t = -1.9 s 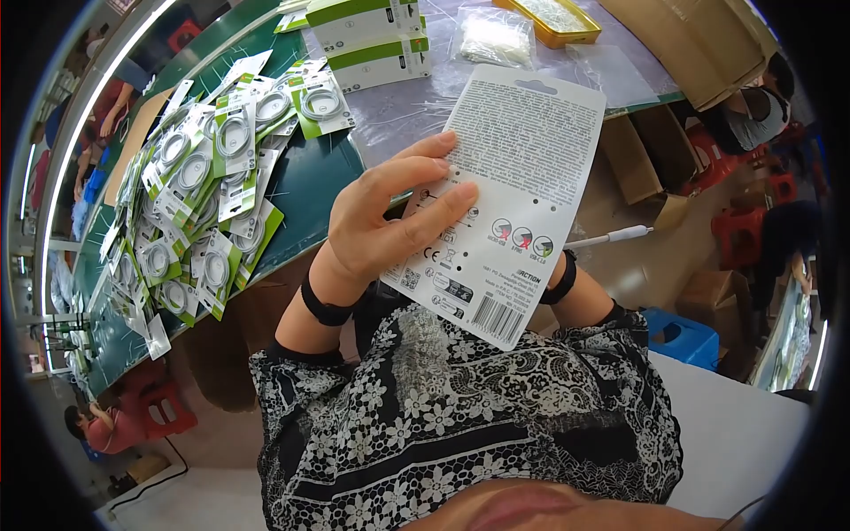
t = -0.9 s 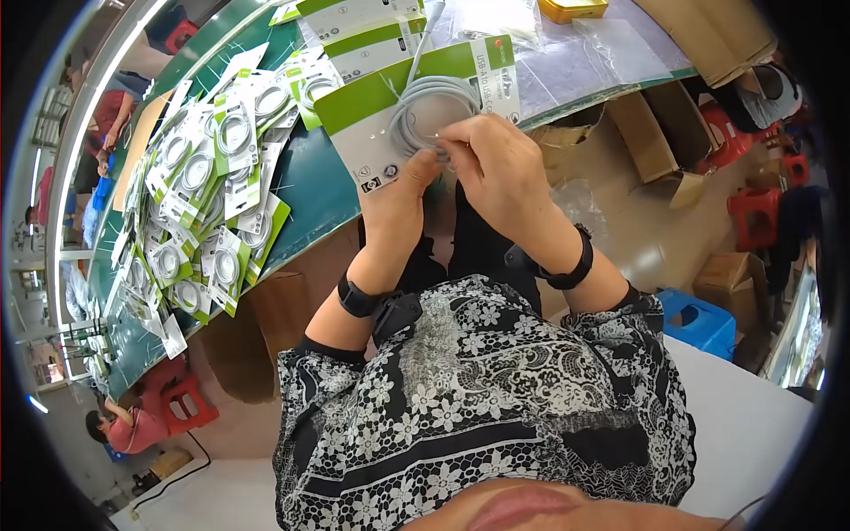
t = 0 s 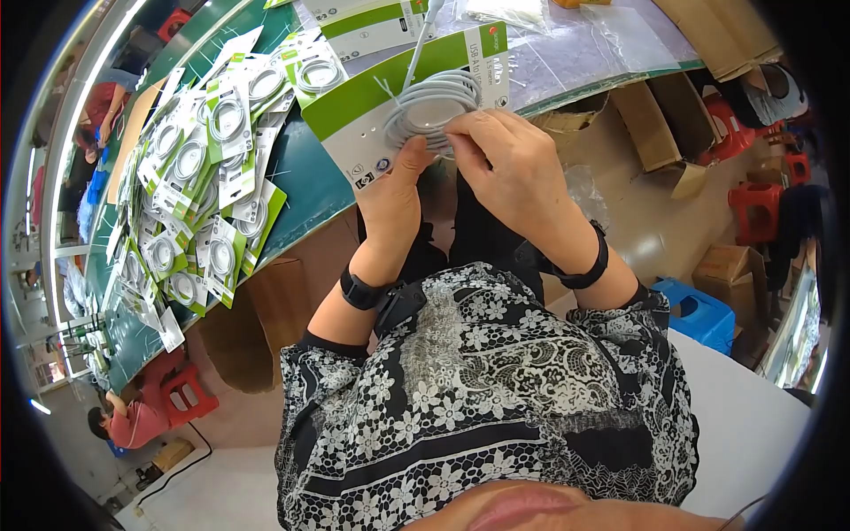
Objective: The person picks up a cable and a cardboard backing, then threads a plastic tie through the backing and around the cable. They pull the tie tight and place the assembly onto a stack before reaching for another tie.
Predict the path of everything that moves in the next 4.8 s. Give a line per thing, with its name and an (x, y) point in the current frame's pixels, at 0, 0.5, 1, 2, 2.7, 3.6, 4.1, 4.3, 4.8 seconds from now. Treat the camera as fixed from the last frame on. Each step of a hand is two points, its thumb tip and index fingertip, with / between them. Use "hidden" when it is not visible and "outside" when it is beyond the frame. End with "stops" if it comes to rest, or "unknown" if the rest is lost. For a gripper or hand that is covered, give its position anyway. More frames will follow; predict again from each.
green and white cardboard backing: (409, 102) (416, 114) (404, 112) (436, 122) (419, 121) (423, 130) (424, 138) (418, 141) (416, 147)
coiled white USB cable: (433, 110) (442, 114) (425, 112) (443, 128) (427, 121) (427, 130) (419, 139) stops
white plastic zip tie: (442, 135) hidden hidden (444, 163) (432, 152) (436, 159) (432, 168) (423, 171) (411, 170)
left hand: (417, 140)/(393, 113) (427, 147)/(410, 130) (415, 140)/(402, 123) (419, 154)/(419, 130) (409, 154)/(411, 129) (423, 159)/(424, 134) (417, 169)/(409, 139) (413, 170)/(401, 138) (398, 162)/(394, 157)
right hand: (463, 136)/(458, 128) (460, 139)/(456, 130) (441, 140)/(442, 134) (439, 151)/(437, 112) (469, 149)/(458, 142) (461, 161)/(457, 156) (442, 164)/(435, 138) (433, 154)/(427, 132) (425, 206)/(421, 210)

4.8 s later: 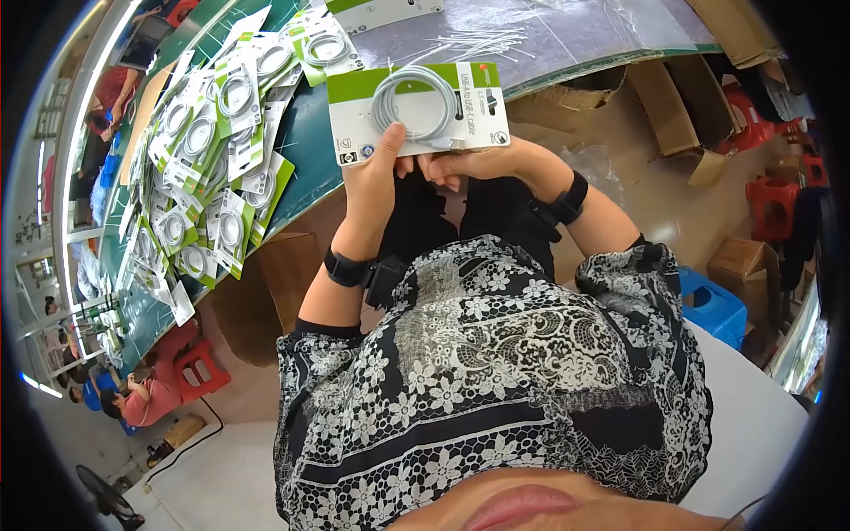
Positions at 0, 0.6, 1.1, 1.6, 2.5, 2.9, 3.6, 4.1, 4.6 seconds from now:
green and white cardboard backing: (417, 112) (410, 131) (378, 88) (395, 111) (386, 111) (384, 109) (368, 136) (360, 131) (326, 71)
coiled white USB cable: (414, 104) (412, 137) (404, 102) (410, 112) (408, 102) (403, 101) (384, 128) (355, 129) (313, 90)
white plastic zip tie: (413, 135) hidden hidden (403, 57) (375, 56) (371, 62) (349, 92) hidden hidden
white plastic zip tie: hidden hidden hidden hidden hidden hidden (477, 58) (416, 45) (368, 112)
left hand: (399, 126)/(395, 122) (355, 139)/(374, 116) (372, 125)/(390, 111) (375, 132)/(380, 116) (376, 134)/(379, 110) (378, 133)/(376, 105) (364, 160)/(348, 139) (332, 177)/(341, 156) (312, 128)/(328, 125)
right hand: (427, 171)/(423, 175) (448, 93)/(435, 105) (400, 139)/(400, 116) (425, 146)/(410, 134) (430, 132)/(414, 103) (423, 131)/(406, 73) (483, 65)/(488, 50) (426, 44)/(421, 39) (398, 106)/(396, 105)

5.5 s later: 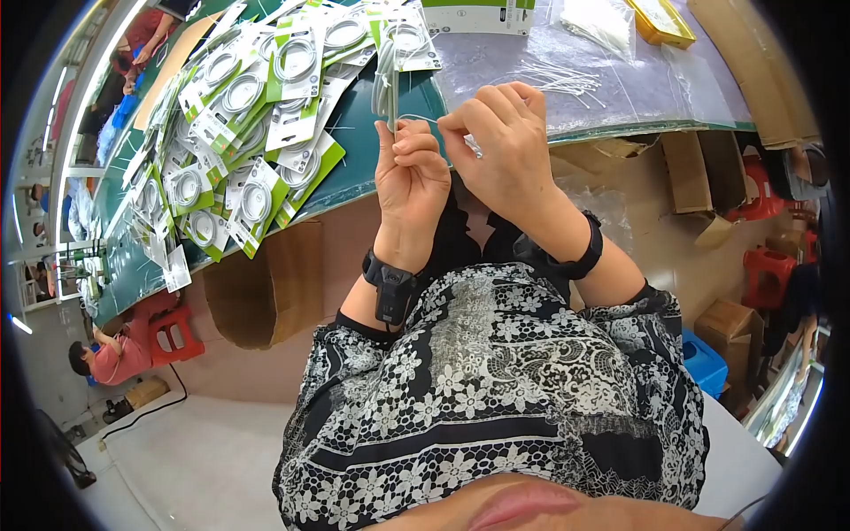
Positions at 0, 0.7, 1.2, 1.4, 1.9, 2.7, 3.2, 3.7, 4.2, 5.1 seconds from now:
green and white cardboard backing: (394, 80) (392, 69) (382, 75) (384, 72) (437, 84) (448, 99) (435, 96) (438, 100) (485, 155) (524, 211)
coiled white USB cable: (382, 82) (376, 83) (363, 97) (364, 100) (427, 81) (457, 88) (462, 84) (473, 95) (498, 180) hidden
white plastic zip tie: hidden hidden hidden hidden hidden (432, 56) (415, 31) (427, 24) (488, 40) (693, 170)
white plastic zip tie: (425, 119) (424, 128) (420, 125) (419, 126) (435, 130) (459, 137) (465, 145) (462, 131) (530, 152) hidden
left hand: (373, 122)/(394, 127) (374, 124)/(393, 127) (376, 128)/(392, 129) (378, 129)/(393, 130) (393, 126)/(425, 109) (419, 123)/(440, 107) (427, 127)/(431, 108) (432, 138)/(432, 128) (458, 166)/(441, 140) (463, 177)/(464, 160)
right hand: (457, 125)/(459, 129) (454, 134)/(458, 134) (445, 135)/(458, 135) (447, 135)/(458, 136) (452, 130)/(451, 112) (483, 157)/(467, 149) (481, 150)/(483, 148) (484, 144)/(481, 143) (485, 160)/(483, 150) (485, 187)/(478, 157)

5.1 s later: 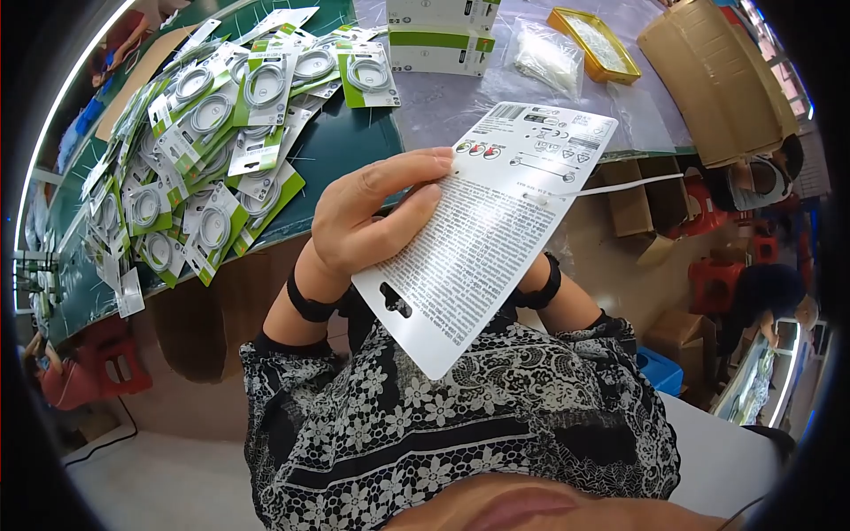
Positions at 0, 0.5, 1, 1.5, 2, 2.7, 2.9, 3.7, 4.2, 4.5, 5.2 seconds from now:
green and white cardboard backing: (485, 228) (483, 225) (424, 129) (425, 126) (424, 113) (424, 124) (423, 126) (483, 200) (444, 186) (459, 150) (454, 144)
coiled white USB cable: hidden hidden (451, 133) (451, 130) (445, 110) (448, 124) (449, 127) (457, 155) (462, 174) (478, 157) (470, 148)
white plastic zip tie: (627, 185) (611, 167) (422, 56) (421, 65) (415, 69) (420, 89) (422, 95) (556, 155) (474, 98) (457, 69) (458, 76)
white plastic zip tie: hidden hidden (467, 192) (475, 187) (459, 164) (473, 155) (470, 159) hidden hidden (463, 208) (458, 194)
left hand: (430, 202)/(435, 185) (448, 206)/(446, 192) (406, 161)/(401, 132) (413, 161)/(407, 130) (411, 146)/(402, 118) (412, 157)/(400, 120) (410, 162)/(394, 122) (437, 188)/(441, 178) (434, 193)/(438, 180) (412, 176)/(426, 150) (416, 177)/(423, 152)
right hand: (440, 216)/(435, 188) (448, 209)/(443, 189) (498, 170)/(494, 167) (497, 157)/(492, 146) (477, 176)/(485, 152) (492, 157)/(490, 146) (486, 163)/(485, 151) (490, 187)/(492, 168) (483, 179)/(490, 152) (475, 171)/(486, 133) (500, 191)/(494, 147)

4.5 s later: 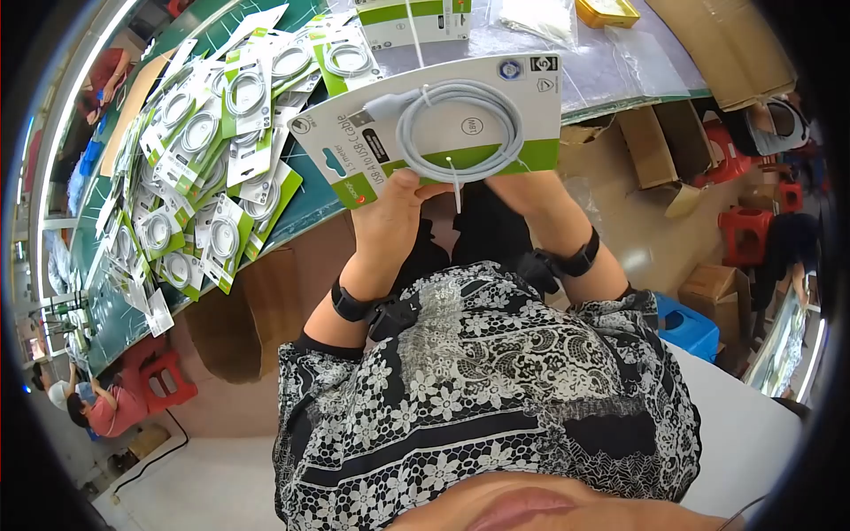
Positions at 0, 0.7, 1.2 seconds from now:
white plastic zip tie: (416, 40) (422, 46) (428, 58)
white plastic zip tie: (456, 186) (447, 172) (425, 181)
right hand: (462, 144)/(468, 101) (491, 162)/(478, 115) (449, 170)/(437, 152)

